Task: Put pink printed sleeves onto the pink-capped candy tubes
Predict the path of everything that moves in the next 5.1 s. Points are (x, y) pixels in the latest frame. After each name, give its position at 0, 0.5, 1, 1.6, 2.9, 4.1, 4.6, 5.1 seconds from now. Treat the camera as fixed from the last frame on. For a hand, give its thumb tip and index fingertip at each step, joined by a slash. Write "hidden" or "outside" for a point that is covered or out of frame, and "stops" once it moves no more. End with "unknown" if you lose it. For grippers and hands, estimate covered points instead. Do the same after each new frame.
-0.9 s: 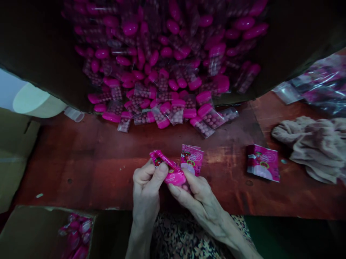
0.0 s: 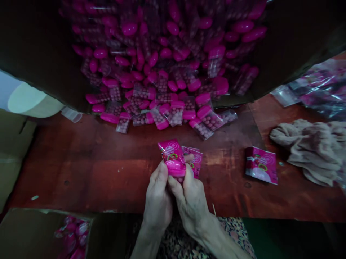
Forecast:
pink-capped candy tube: (177, 173) (186, 184) (186, 183) (181, 179) (181, 179) (219, 188) (304, 96) (278, 91)
pink printed sleeve: (171, 154) (194, 161) (200, 162) (196, 166) (214, 162) (238, 158) hidden hidden
left hand: (165, 162)/(183, 158) (188, 177)/(193, 180) (188, 178)/(191, 168) (184, 174)/(185, 163) (179, 160)/(182, 165) (224, 161)/(221, 169) outside/(312, 74) (308, 66)/(280, 77)
right hand: (169, 174)/(170, 171) (188, 155)/(188, 162) (191, 158)/(192, 160) (189, 162)/(187, 161) (212, 156)/(218, 137) (240, 155)/(232, 151) (265, 99)/(266, 95) (251, 95)/(251, 90)

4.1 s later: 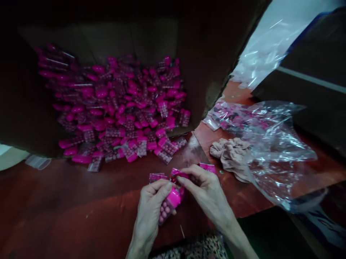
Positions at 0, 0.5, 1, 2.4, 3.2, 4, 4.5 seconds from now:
pink-capped candy tube: (169, 204) (203, 131) (199, 126) (199, 128) (151, 194) (133, 188) (134, 187)
left hand: (172, 180)/(175, 188) (209, 114)/(204, 119) (206, 113)/(199, 117) (203, 110)/(199, 124) (152, 194)/(148, 178) (135, 187)/(127, 176) (152, 195)/(153, 186)
right hand: (180, 173)/(177, 171) (199, 129)/(200, 126) (191, 127)/(192, 123) unknown

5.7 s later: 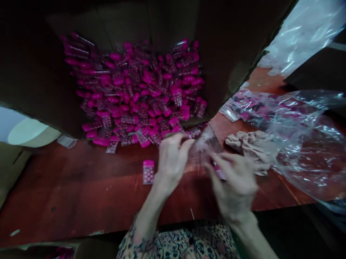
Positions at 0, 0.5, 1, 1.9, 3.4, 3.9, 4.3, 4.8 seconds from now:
pink printed sleeve: (168, 172) (168, 172) (165, 176) (142, 174) (138, 178) (133, 184) (137, 185) (138, 184)
left hand: (194, 139)/(194, 140) (149, 173)/(151, 175) (159, 169)/(158, 166) (140, 176)/(139, 170) (131, 174)/(131, 174) (129, 179)/(125, 177) (135, 180)/(131, 178) (131, 179)/(133, 179)
right hand: (208, 160)/(208, 153) (169, 171)/(166, 172) (164, 184)/(168, 169) (148, 180)/(144, 181) (150, 179)/(147, 181) (146, 183)/(139, 181) (149, 180)/(145, 176) (149, 177)/(144, 179)

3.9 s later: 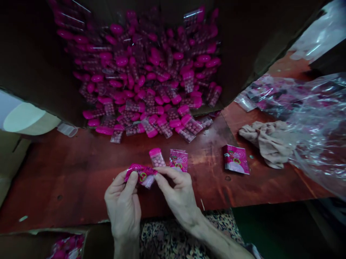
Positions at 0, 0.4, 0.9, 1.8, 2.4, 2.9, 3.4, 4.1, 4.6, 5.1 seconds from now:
pink-capped candy tube: (157, 158) (157, 158) (157, 158) (153, 170) (153, 173) (153, 174) (155, 175) (157, 177) (150, 172) (148, 176)
pink printed sleeve: (141, 175) (146, 175) (146, 175) (124, 170) (135, 163) (135, 162) (136, 162) (141, 164) (136, 158) (134, 162)
left hand: (138, 171)/(133, 168) (145, 172)/(140, 169) (140, 170)/(141, 170) (115, 166)/(119, 166) (136, 162)/(136, 162) (140, 163)/(141, 163) (146, 165)/(152, 160) (153, 169)/(155, 164) (146, 166)/(152, 162) (138, 162)/(149, 161)
right hand: (157, 174)/(149, 172) (159, 172)/(155, 167) (160, 169)/(154, 170) (151, 171)/(151, 160) (151, 177)/(150, 164) (148, 181)/(148, 166) (149, 184)/(149, 168) (153, 184)/(154, 166) (154, 177)/(152, 178) (150, 180)/(149, 182)

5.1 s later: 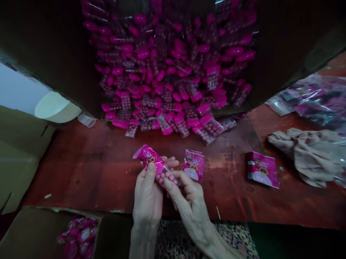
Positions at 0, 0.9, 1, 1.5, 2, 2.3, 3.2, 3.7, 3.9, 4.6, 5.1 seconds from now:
pink-capped candy tube: (164, 175) (168, 173) (166, 173) (168, 174) (174, 171) (163, 177) hidden hidden hidden hidden hidden
pink printed sleeve: (150, 158) (156, 158) (152, 161) (156, 161) (166, 162) (156, 172) hidden hidden hidden hidden hidden
small stack of pink sleeves: (194, 165) (194, 165) (194, 165) (194, 165) (194, 165) (194, 165) (197, 162) (208, 174) (191, 182) (190, 171) (199, 165)
left hand: (155, 160)/(165, 160) (158, 166)/(173, 162) (154, 164)/(167, 161) (166, 166)/(178, 164) (170, 167)/(178, 166) (161, 177)/(169, 174) (197, 167)/(193, 156) (198, 162)/(196, 170) (183, 159)/(192, 169) (177, 144)/(180, 163) (173, 153)/(177, 153)
right hand: (167, 179)/(164, 181) (169, 174)/(166, 178) (165, 177)/(163, 178) (167, 178)/(165, 178) (169, 178)/(171, 178) (159, 184)/(161, 189) (201, 157)/(201, 165) (203, 155)/(204, 167) (190, 175)/(189, 187) (188, 153)/(186, 169) (191, 143)/(206, 159)

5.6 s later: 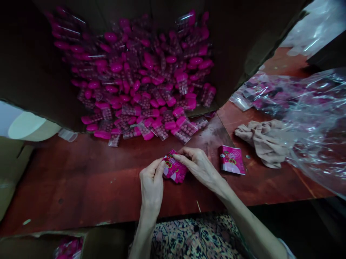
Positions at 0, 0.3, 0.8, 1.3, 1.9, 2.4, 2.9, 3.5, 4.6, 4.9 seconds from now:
small stack of pink sleeves: (178, 170) (175, 168) (177, 159) stops
pink printed sleeve: (169, 165) (159, 165) (156, 163) (155, 167) (150, 168) (150, 167) (144, 166) (138, 158) (150, 153) (153, 153)
pink-capped candy tube: (187, 126) (187, 126) (187, 126) (187, 126) (187, 126) (187, 126) (188, 125) (170, 162) (168, 170) (170, 172)
left hand: (165, 162)/(169, 163) (153, 164)/(158, 168) (152, 164)/(152, 165) (157, 166)/(155, 163) (151, 165)/(152, 164) (152, 167)/(149, 165) (143, 160)/(141, 162) (136, 151)/(137, 154) (155, 155)/(154, 158) (162, 159)/(161, 156)
right hand: (173, 154)/(176, 163) (172, 155)/(177, 159) (155, 172)/(156, 168) (161, 174)/(165, 182) (160, 169)/(162, 183) (158, 169)/(160, 178) (187, 131)/(188, 126) (167, 171)/(174, 167) (163, 178)/(169, 179) (165, 178)/(169, 181)

